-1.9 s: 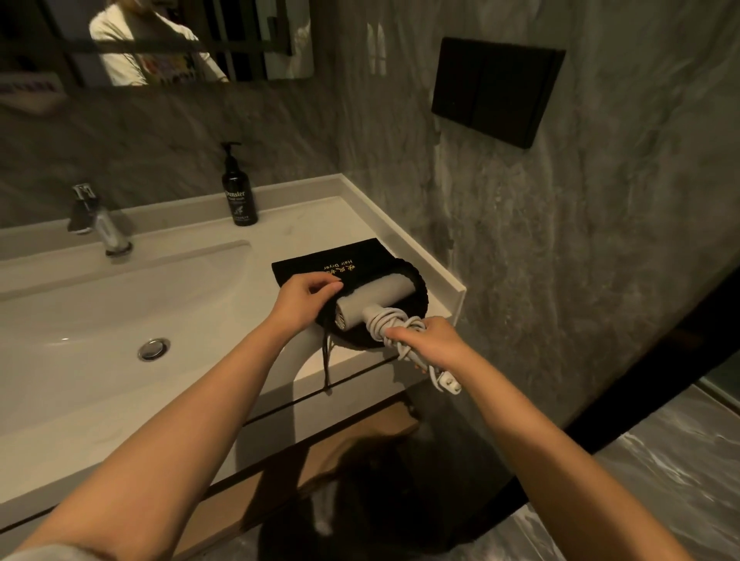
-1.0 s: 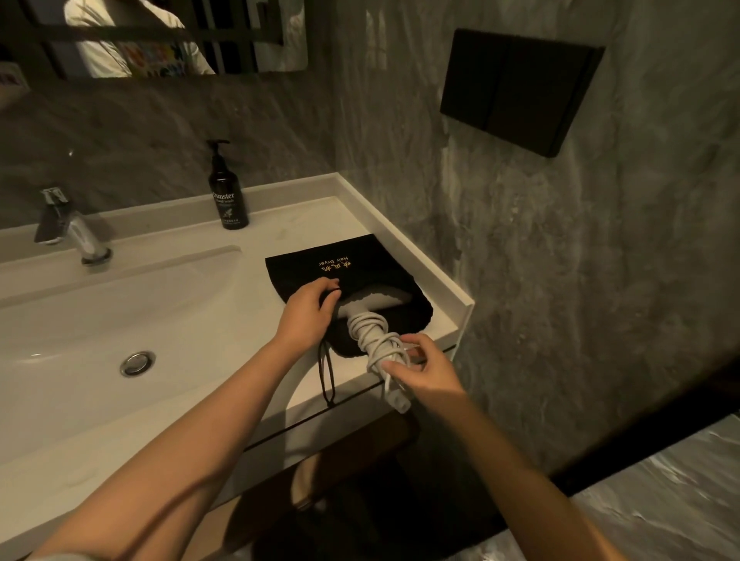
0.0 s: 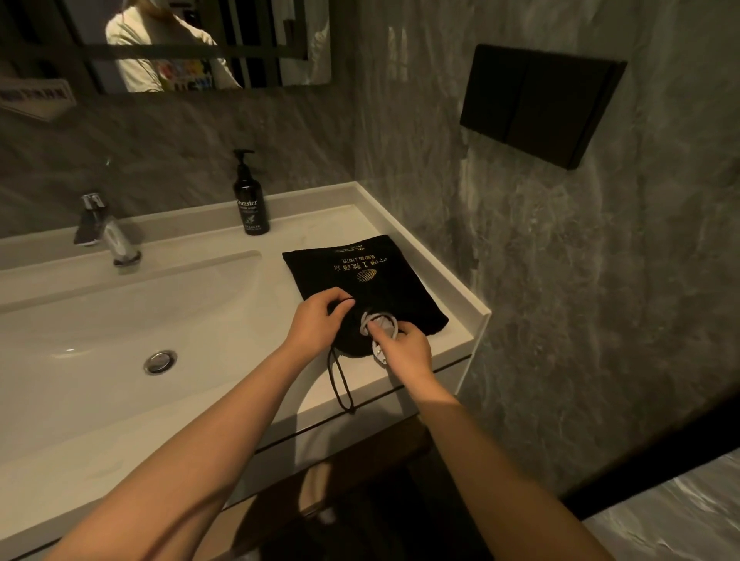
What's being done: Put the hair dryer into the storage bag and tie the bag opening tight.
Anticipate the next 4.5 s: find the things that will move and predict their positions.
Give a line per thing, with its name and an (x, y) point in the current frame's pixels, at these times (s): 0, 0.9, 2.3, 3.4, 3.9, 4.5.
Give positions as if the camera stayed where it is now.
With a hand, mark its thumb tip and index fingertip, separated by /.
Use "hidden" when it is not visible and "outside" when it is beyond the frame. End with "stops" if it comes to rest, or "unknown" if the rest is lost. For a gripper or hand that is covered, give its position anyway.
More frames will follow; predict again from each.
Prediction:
black drawstring storage bag: (367, 289) (366, 294) (362, 245) (365, 264) (367, 284) (378, 287)
left hand: (351, 299)/(355, 299) (338, 343)/(341, 342) (294, 142)/(305, 163) (392, 59)/(374, 98) (387, 60)/(381, 92) (338, 46)/(346, 79)
right hand: (368, 324)/(383, 323) (434, 318)/(434, 323) (463, 172)/(453, 181) (374, 40)/(363, 48) (360, 178)/(360, 166) (355, 166)/(357, 187)

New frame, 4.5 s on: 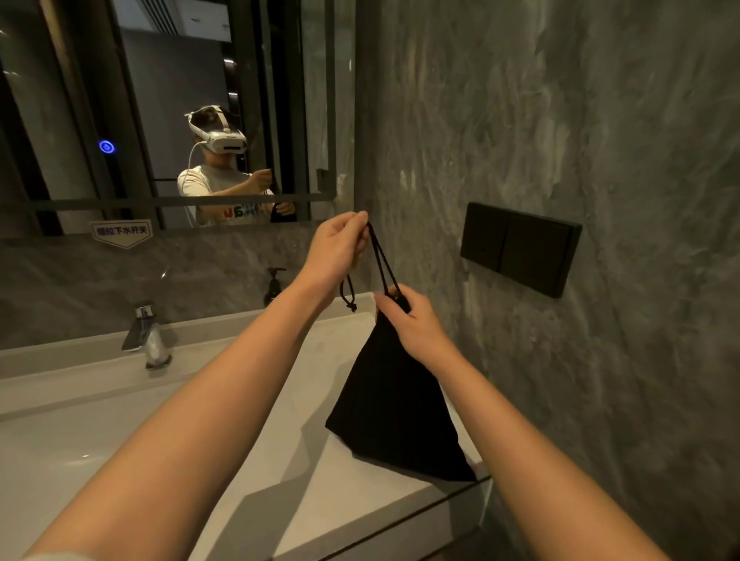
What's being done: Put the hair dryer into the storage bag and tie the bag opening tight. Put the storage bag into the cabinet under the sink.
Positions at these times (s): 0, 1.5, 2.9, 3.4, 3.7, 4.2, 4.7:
black drawstring storage bag: (394, 400) (321, 430) outside outside outside outside outside
left hand: (365, 213)/(371, 236) (353, 402)/(369, 361) outside outside outside outside outside
right hand: (375, 293)/(376, 308) (331, 367)/(345, 310) outside outside outside outside outside

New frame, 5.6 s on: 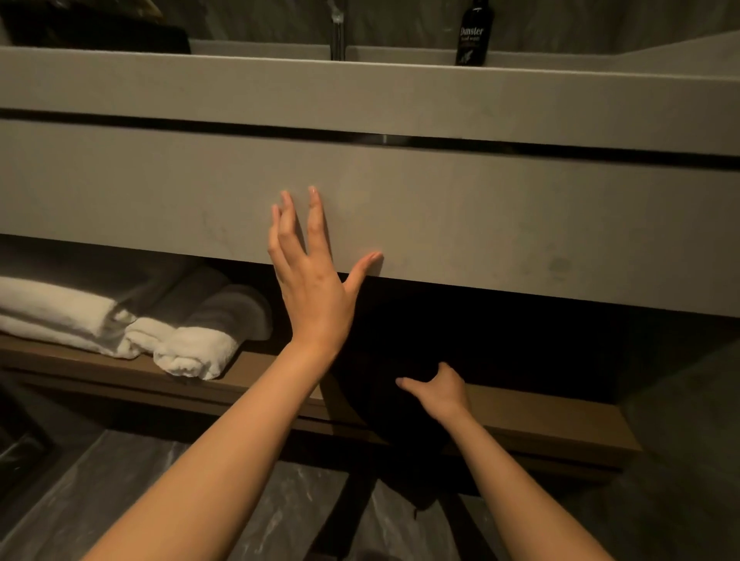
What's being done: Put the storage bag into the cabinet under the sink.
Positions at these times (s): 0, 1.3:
right hand: (398, 379)/(424, 365) (399, 388)/(441, 360)

